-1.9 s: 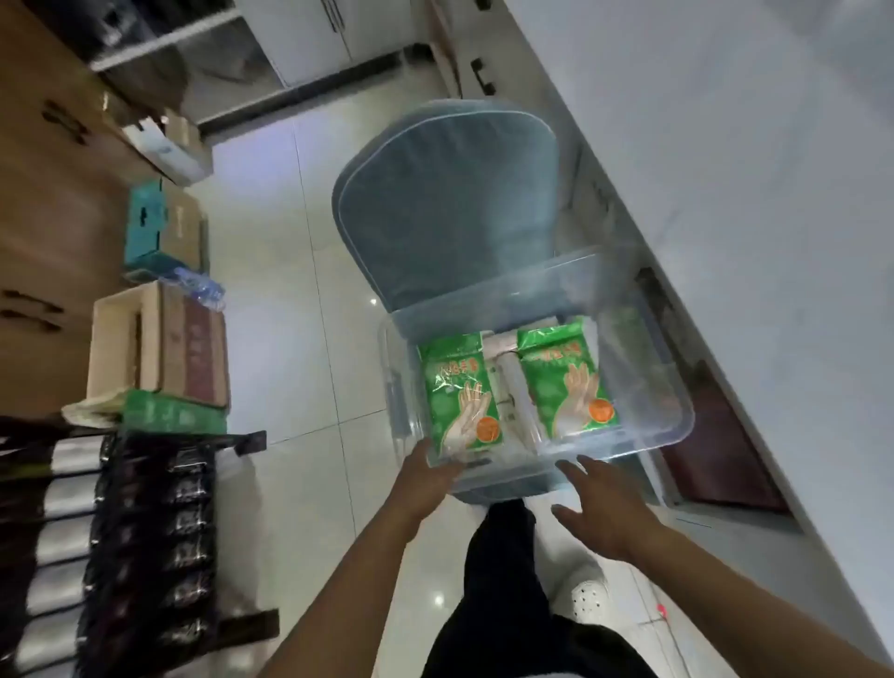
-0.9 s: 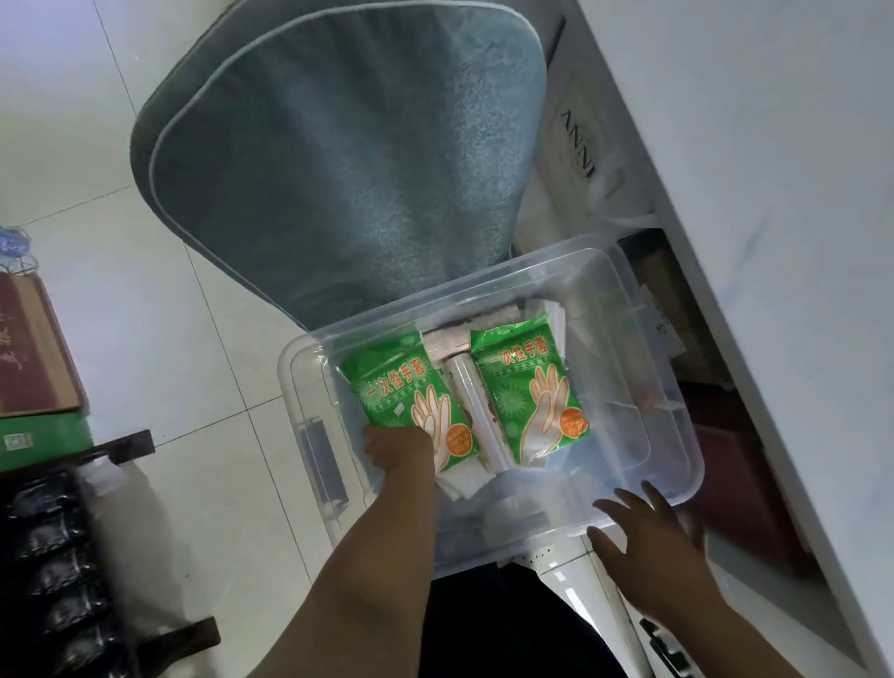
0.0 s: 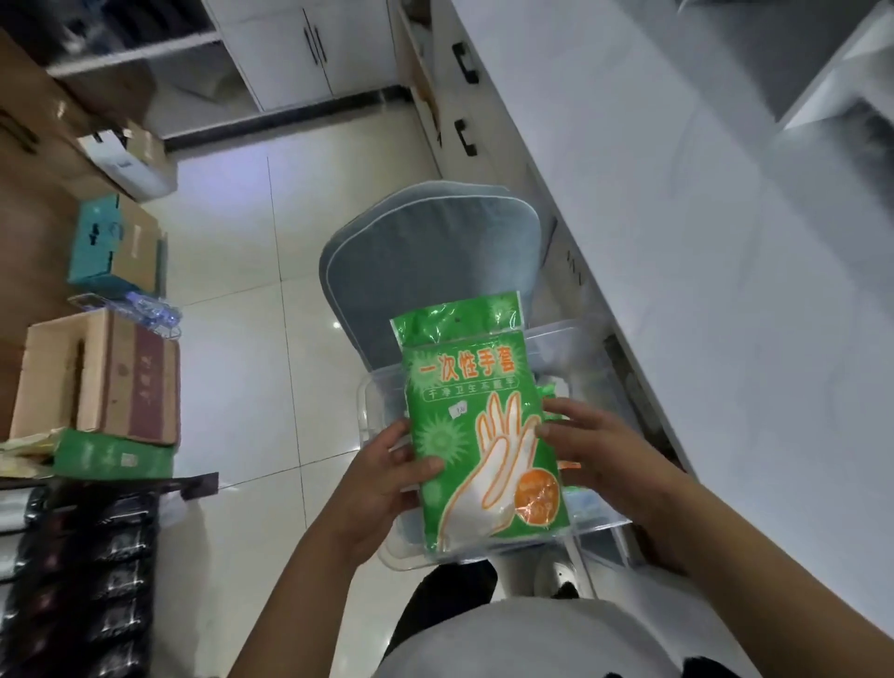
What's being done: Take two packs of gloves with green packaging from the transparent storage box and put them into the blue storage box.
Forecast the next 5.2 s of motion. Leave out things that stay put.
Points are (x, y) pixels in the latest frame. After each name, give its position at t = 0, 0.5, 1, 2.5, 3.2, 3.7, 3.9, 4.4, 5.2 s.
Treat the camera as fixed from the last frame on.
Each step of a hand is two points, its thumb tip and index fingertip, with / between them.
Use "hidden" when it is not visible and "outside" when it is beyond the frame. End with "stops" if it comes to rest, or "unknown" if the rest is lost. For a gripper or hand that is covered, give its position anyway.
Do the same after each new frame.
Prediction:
green glove pack: (479, 426) (571, 466) (608, 502) (606, 499) (879, 508) outside outside hidden hidden
green glove pack: (553, 412) (553, 412) (553, 412) (484, 394) (679, 484) outside outside outside outside
left hand: (447, 465)/(442, 419) (438, 483)/(438, 474) (497, 481)/(500, 482) (473, 420)/(468, 414) (568, 467)/(570, 450) (818, 585)/(799, 545) (832, 592)/(833, 553) (817, 525)/(848, 511) outside
right hand: (534, 436)/(522, 413) (578, 491)/(565, 476) (627, 547)/(615, 522) (623, 537)/(610, 517) outside outside outside outside outside

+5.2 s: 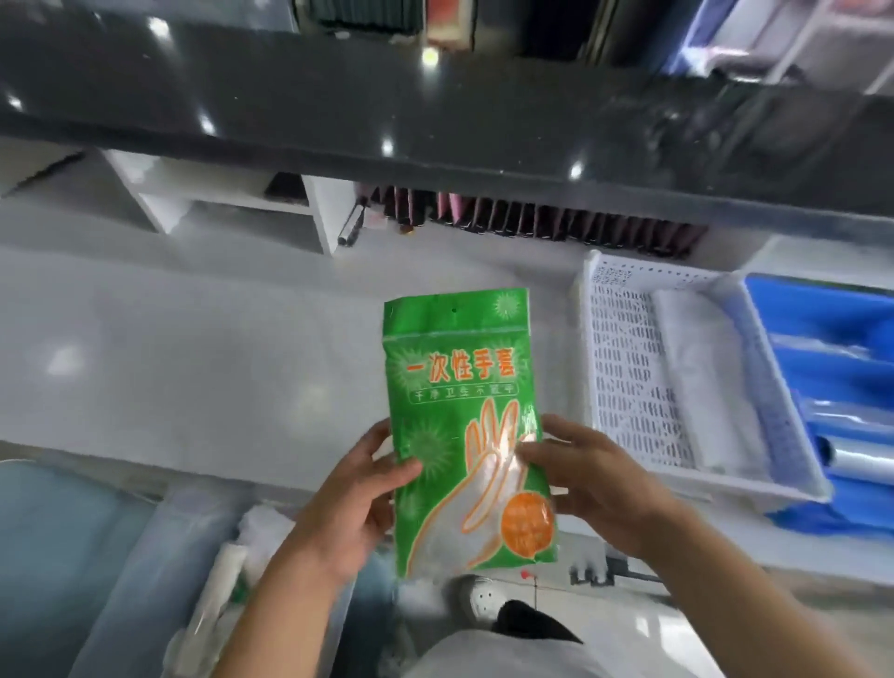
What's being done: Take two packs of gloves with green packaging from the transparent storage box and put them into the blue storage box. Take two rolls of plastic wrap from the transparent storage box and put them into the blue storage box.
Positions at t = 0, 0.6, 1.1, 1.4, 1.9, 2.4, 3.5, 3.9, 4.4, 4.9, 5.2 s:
green glove pack: (465, 433) (794, 483) outside outside (873, 313) (842, 330) (861, 310) stops
left hand: (428, 465)/(425, 423) (707, 498)/(712, 445) (820, 400)/(810, 363) (809, 411)/(787, 368) (795, 414)/(778, 363) (794, 411)/(775, 360) (807, 427)/(781, 372) outside/(396, 630) outside outside outside
right hand: (525, 457)/(505, 435) (857, 543)/(823, 511) outside outside outside (890, 312)/(851, 301) (852, 392)/(834, 365) (593, 624)/(573, 568) outside (258, 661)/(268, 621) (269, 655)/(274, 626)

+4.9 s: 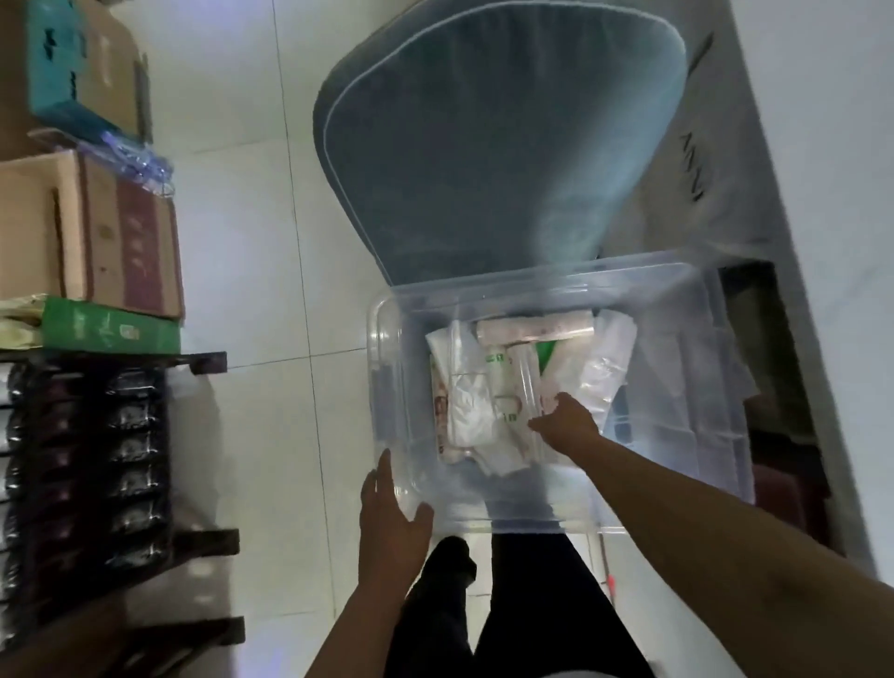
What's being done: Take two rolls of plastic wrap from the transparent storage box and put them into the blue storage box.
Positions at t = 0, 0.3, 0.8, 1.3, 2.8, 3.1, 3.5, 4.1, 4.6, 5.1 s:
plastic wrap roll with brown and orange label: (529, 393) (532, 392) (502, 409) (483, 420) (452, 410) (472, 439) (487, 626) outside hidden hidden
plastic wrap roll with pale label: (535, 328) (535, 328) (535, 328) (535, 328) (565, 396) (622, 446) outside hidden hidden outside
left hand: (423, 507)/(388, 449) (419, 498)/(407, 448) (509, 430)/(484, 396) (510, 420)/(480, 395) (469, 415)/(451, 388) (487, 468)/(483, 418) outside/(506, 602) unknown
right hand: (525, 425)/(549, 406) (515, 411)/(532, 397) (494, 415)/(488, 399) (502, 387)/(494, 399) (552, 400)/(558, 377) (601, 459)/(618, 422) outside unknown

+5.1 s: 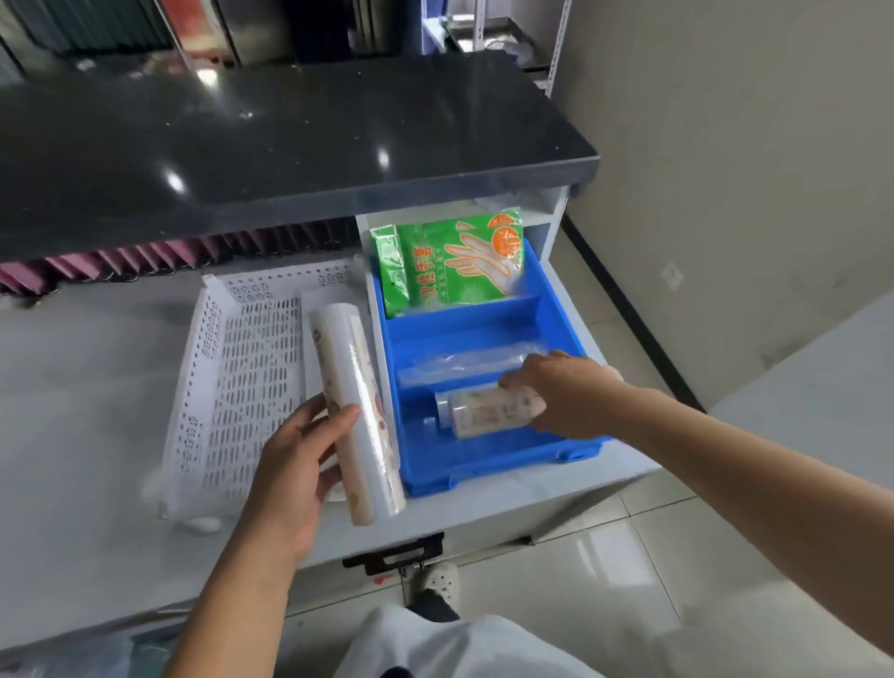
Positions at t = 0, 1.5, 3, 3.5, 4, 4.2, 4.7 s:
plastic wrap roll with brown and orange label: (358, 414) (545, 393) (519, 392) (527, 394) (537, 388) (528, 393) (478, 505)
plastic wrap roll with pale label: (506, 408) (516, 438) stops
left hand: (352, 412)/(354, 387) (532, 429)/(533, 384) (459, 444)/(439, 372) (457, 443)/(447, 367) (495, 440)/(444, 389) (502, 456)/(451, 396) outside
right hand: (532, 415)/(494, 385) (618, 402)/(603, 382) (533, 408)/(503, 375) (533, 407)/(504, 379) (546, 413)/(514, 387) (549, 410)/(518, 386) outside/(220, 645)

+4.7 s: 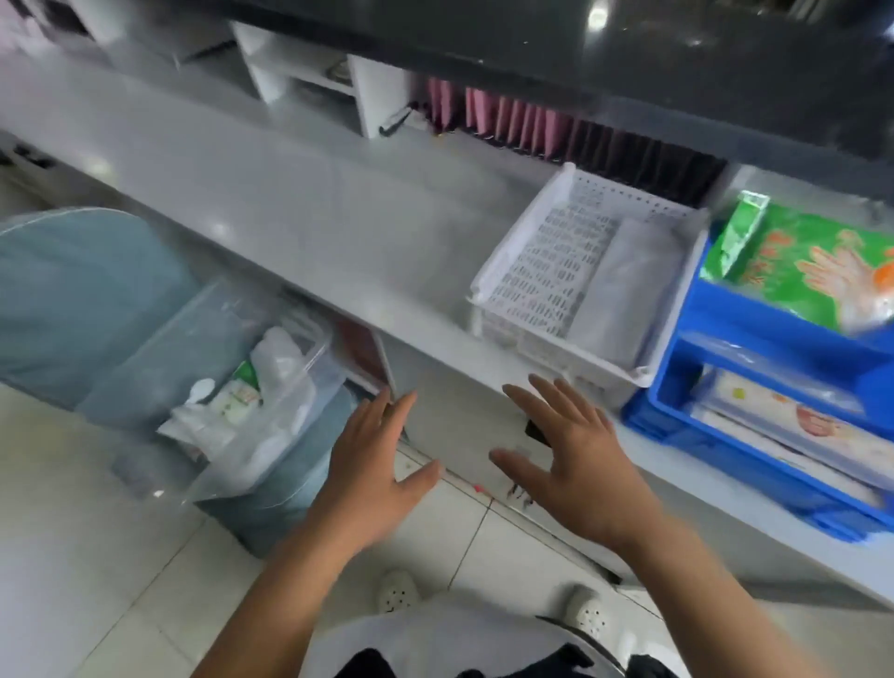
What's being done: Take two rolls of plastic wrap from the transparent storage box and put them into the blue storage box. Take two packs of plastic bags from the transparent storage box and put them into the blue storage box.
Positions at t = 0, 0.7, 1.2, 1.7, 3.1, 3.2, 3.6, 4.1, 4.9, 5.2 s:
folded pack of white plastic bags: (281, 375) (281, 375) (281, 375) (281, 375) (269, 385) (269, 393) (301, 389) (303, 394) (270, 367) (287, 352)
folded pack of clear plastic bags: hidden hidden hidden hidden hidden (229, 351) (229, 351) (255, 361) (92, 342) (56, 302)
left hand: (439, 461)/(408, 388) (178, 515)/(148, 492) (161, 414)/(146, 414) (199, 436)/(187, 449) (207, 405)/(208, 398) (209, 397)/(216, 393) (245, 382)/(244, 388) (270, 383)/(255, 378) (98, 370)/(129, 374) (71, 338)/(86, 330)
right hand: (489, 450)/(502, 378) (217, 421)/(217, 393) (229, 383)/(238, 378) (236, 401)/(248, 398) (215, 381)/(231, 378) (226, 377)/(226, 374) (264, 356)/(254, 348) (277, 354)/(272, 350) (212, 340)/(202, 319) (219, 321)/(216, 306)

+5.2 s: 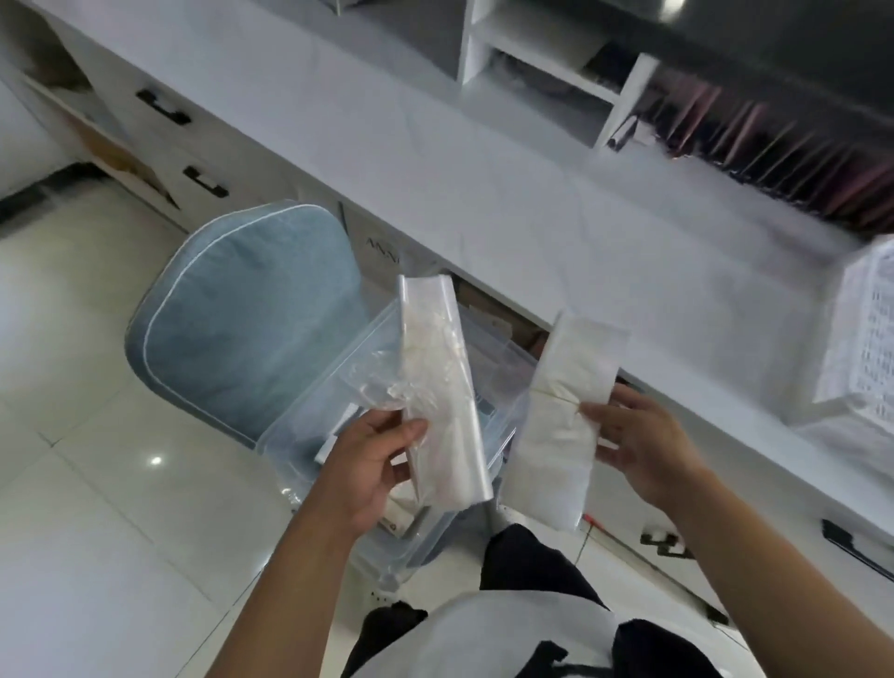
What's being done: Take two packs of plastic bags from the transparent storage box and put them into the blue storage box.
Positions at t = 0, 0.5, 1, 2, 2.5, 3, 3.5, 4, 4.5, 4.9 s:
folded pack of white plastic bags: (563, 421) (607, 406) hidden hidden hidden hidden hidden hidden hidden hidden
folded pack of clear plastic bags: (441, 391) (647, 354) (765, 306) outside outside outside outside outside outside outside
left hand: (428, 428)/(428, 412) (606, 382)/(610, 364) (715, 327)/(694, 306) outside outside outside outside outside outside outside
right hand: (580, 411)/(571, 390) (657, 335)/(628, 322) (738, 304)/(720, 288) outside/(891, 435) outside outside outside outside outside outside

